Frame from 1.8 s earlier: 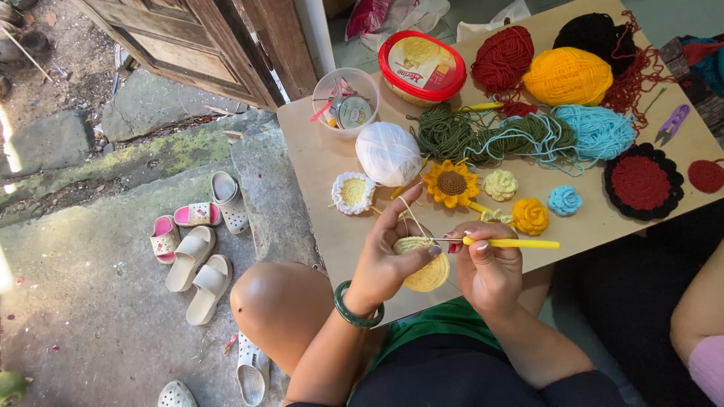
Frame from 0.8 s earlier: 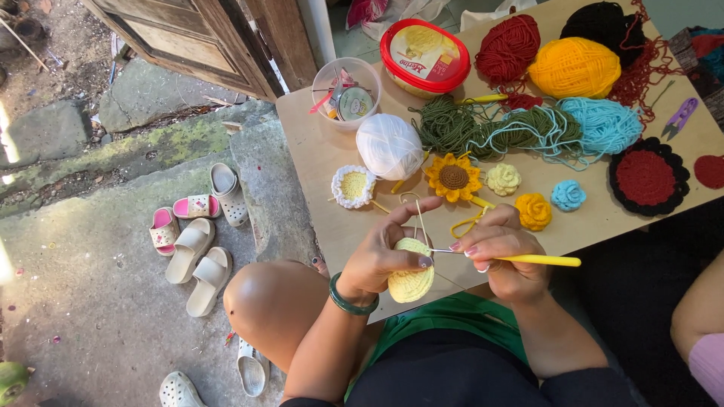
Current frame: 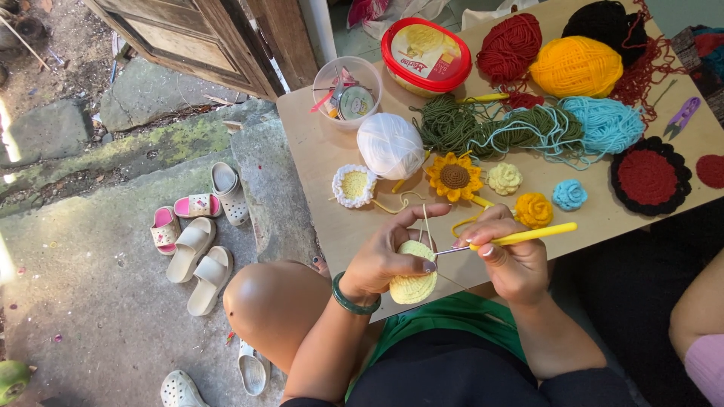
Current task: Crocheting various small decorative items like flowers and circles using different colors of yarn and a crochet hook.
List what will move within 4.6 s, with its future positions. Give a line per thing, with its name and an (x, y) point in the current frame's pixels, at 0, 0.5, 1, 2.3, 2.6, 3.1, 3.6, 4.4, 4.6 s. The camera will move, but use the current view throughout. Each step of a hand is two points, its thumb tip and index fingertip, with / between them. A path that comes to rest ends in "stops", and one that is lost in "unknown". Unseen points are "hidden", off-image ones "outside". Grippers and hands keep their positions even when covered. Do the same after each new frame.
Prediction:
yellow-handled crochet hook: (510, 239) (510, 241) (490, 227) (443, 182) (443, 181) (441, 180) (448, 183) (461, 226) (469, 232)
pale yellow crocheted circle: (413, 274) (413, 276) (439, 251) (428, 227) (429, 227) (428, 226) (428, 225) (418, 247) (421, 256)
left hand: (429, 270)/(444, 208) (428, 275)/(449, 215) (450, 243)/(423, 187) (399, 208)/(408, 216) (398, 207)/(408, 215) (403, 205)/(407, 211) (404, 205)/(408, 211) (417, 235)/(413, 193) (422, 242)/(417, 192)
right hand: (482, 246)/(470, 248) (486, 247)/(472, 252) (476, 228)/(464, 222) (438, 207)/(429, 209) (452, 204)/(443, 232) (448, 202)/(439, 225) (460, 199)/(430, 215) (453, 226)/(449, 216) (455, 232)/(452, 223)

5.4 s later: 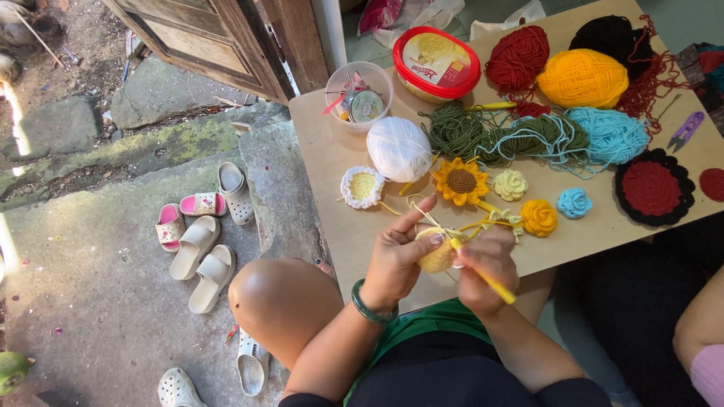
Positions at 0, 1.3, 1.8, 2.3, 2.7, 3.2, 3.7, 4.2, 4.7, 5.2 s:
yellow-handled crochet hook: (476, 268) (497, 247) (499, 248) (501, 243) (495, 246) (491, 259) (487, 259) (489, 251) (492, 269) (502, 260)
pale yellow crocheted circle: (434, 250) (426, 250) (421, 254) (424, 250) (436, 252) (440, 263) (440, 262) (441, 258) (444, 257) (434, 263)
left hand: (441, 239)/(431, 201) (431, 237)/(426, 197) (428, 240)/(427, 203) (429, 240)/(429, 207) (439, 240)/(438, 224) (449, 251)/(444, 242) (445, 245)/(442, 243) (450, 241)/(443, 205) (452, 243)/(440, 202) (445, 251)/(432, 203)
right hand: (458, 255)/(455, 257) (489, 244)/(481, 235) (491, 247)/(483, 240) (498, 243)/(488, 238) (483, 247)/(479, 238) (461, 251)/(458, 242) (459, 246)/(453, 240) (461, 238)/(455, 230) (457, 247)/(457, 247) (473, 251)/(470, 252)

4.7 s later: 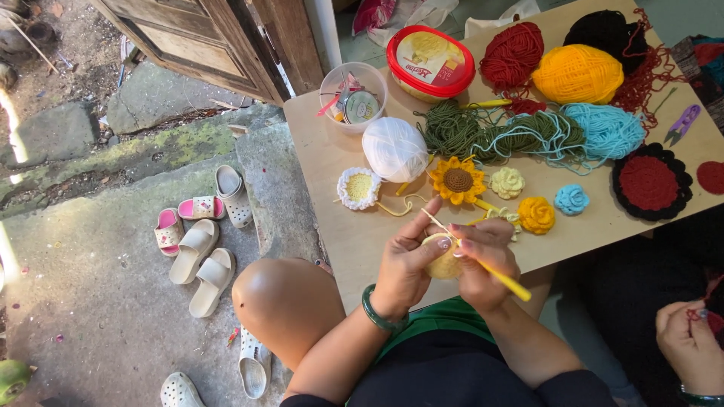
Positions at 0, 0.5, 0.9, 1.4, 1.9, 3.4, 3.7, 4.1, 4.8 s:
yellow-handled crochet hook: (490, 268) (500, 259) (506, 256) (499, 245) (499, 268) (510, 254) (480, 286) (507, 262) (476, 285)
pale yellow crocheted circle: (442, 257) (432, 263) (427, 262) (430, 260) (446, 263) (445, 254) (445, 267) (441, 272) (447, 263)
left hand: (449, 242)/(437, 201) (443, 251)/(428, 203) (438, 249)/(429, 204) (439, 248)/(432, 207) (452, 253)/(443, 211) (452, 249)/(447, 218) (451, 250)/(445, 216) (440, 256)/(439, 219) (448, 247)/(435, 208)
right hand: (454, 246)/(454, 246) (470, 250)/(467, 251) (482, 249)/(475, 247) (476, 245)/(470, 238) (473, 255)/(462, 257) (480, 245)/(470, 244) (454, 264)/(447, 266) (480, 255)/(475, 258) (453, 266)/(445, 260)

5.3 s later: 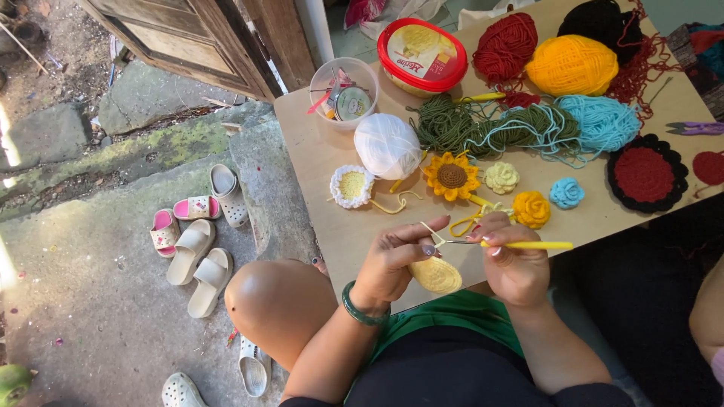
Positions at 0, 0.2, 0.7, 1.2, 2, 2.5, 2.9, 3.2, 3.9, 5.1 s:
yellow-handled crochet hook: (511, 244) (505, 240) (508, 234) (493, 220) (514, 198) (443, 232) (439, 237) stops
pale yellow crocheted circle: (436, 274) (452, 263) (455, 270) (444, 269) (409, 251) (396, 214) (393, 174) (408, 146) (389, 147) (362, 181)
purple thread snips: (695, 128) (695, 128) (695, 128) (695, 128) (695, 128) (695, 128) (695, 128) (698, 111) (705, 77) (417, 185)
left hand: (430, 252)/(438, 221) (446, 245)/(450, 222) (456, 251)/(457, 252) (447, 246)/(446, 252) (401, 227)/(404, 228) (390, 184)/(392, 184) (386, 141)/(388, 144) (394, 119)/(392, 122) (372, 118)/(371, 118) (359, 141)/(368, 142)
right hand: (491, 244)/(485, 244) (485, 245)/(479, 237) (481, 226)/(475, 230) (465, 214)/(465, 215) (500, 207)/(491, 193) (441, 237)/(439, 224) (633, 125)/(643, 135) (671, 137)/(676, 141) (707, 85)/(704, 71) (415, 197)/(419, 191)

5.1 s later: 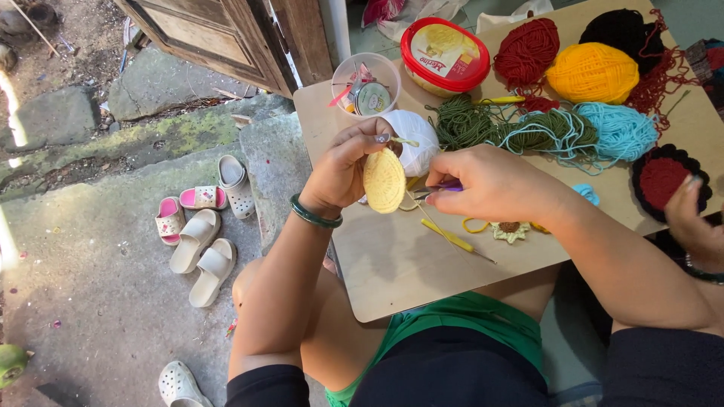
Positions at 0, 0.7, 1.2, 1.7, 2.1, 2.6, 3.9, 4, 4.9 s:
pale yellow crocheted circle: (384, 181) (383, 181) (380, 174) (389, 164) (425, 200) (429, 199) (398, 228) (403, 216) (410, 212)
purple thread snips: (441, 188) (432, 193) (424, 191) (429, 212) hidden hidden hidden hidden hidden
white-edged crocheted flower with yellow center: (395, 181) (395, 181) (395, 181) (395, 181) (395, 181) (395, 181) (378, 193) (378, 194) (405, 201)
left hand: (384, 141)/(392, 141) (385, 139)/(395, 140) (378, 133)/(386, 131) (378, 148)/(374, 140) (424, 199)/(410, 174) (424, 217)/(410, 173) (379, 198)/(372, 187) (377, 209)/(375, 184) (400, 218)/(368, 173)
right hand: (437, 200)/(440, 194) (427, 201)/(433, 200) (418, 200)/(421, 194) (421, 210)/(418, 193) (454, 168)/(451, 196) (456, 165)/(448, 190) (409, 206)/(405, 204) (417, 197)/(413, 195) (415, 201)/(428, 175)

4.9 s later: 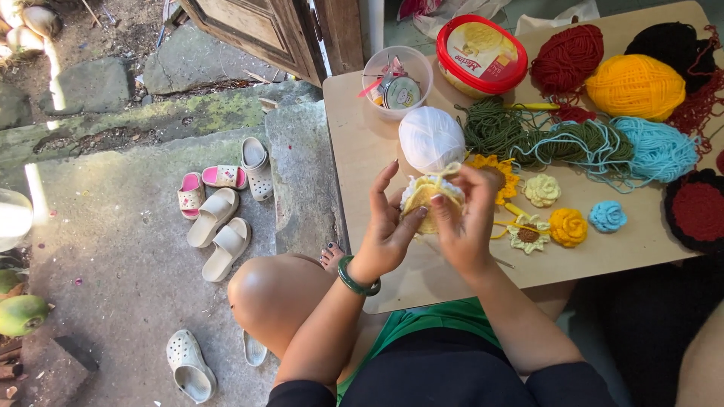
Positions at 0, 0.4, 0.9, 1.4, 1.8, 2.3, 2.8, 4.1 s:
pale yellow crocheted circle: (431, 207) (431, 201) (422, 204) (425, 204) (422, 197) (426, 221) (431, 213) (429, 215)
white-edged crocheted flower with yellow center: (430, 193) (429, 188) (425, 190) (425, 197) (427, 186) (427, 211) (431, 219) (436, 200)
left hand: (420, 213)/(393, 163) (412, 203)/(422, 184) (404, 221)/(420, 179) (413, 220)/(415, 172) (412, 181)/(414, 185) (408, 175)/(423, 206) (430, 200)/(431, 189) (426, 208)/(424, 187)
right hand: (438, 196)/(454, 172) (467, 175)/(438, 173) (439, 186)/(433, 181) (453, 177)/(444, 195) (423, 186)/(439, 197) (441, 191)/(432, 204) (449, 175)/(452, 172) (435, 231)/(436, 211)

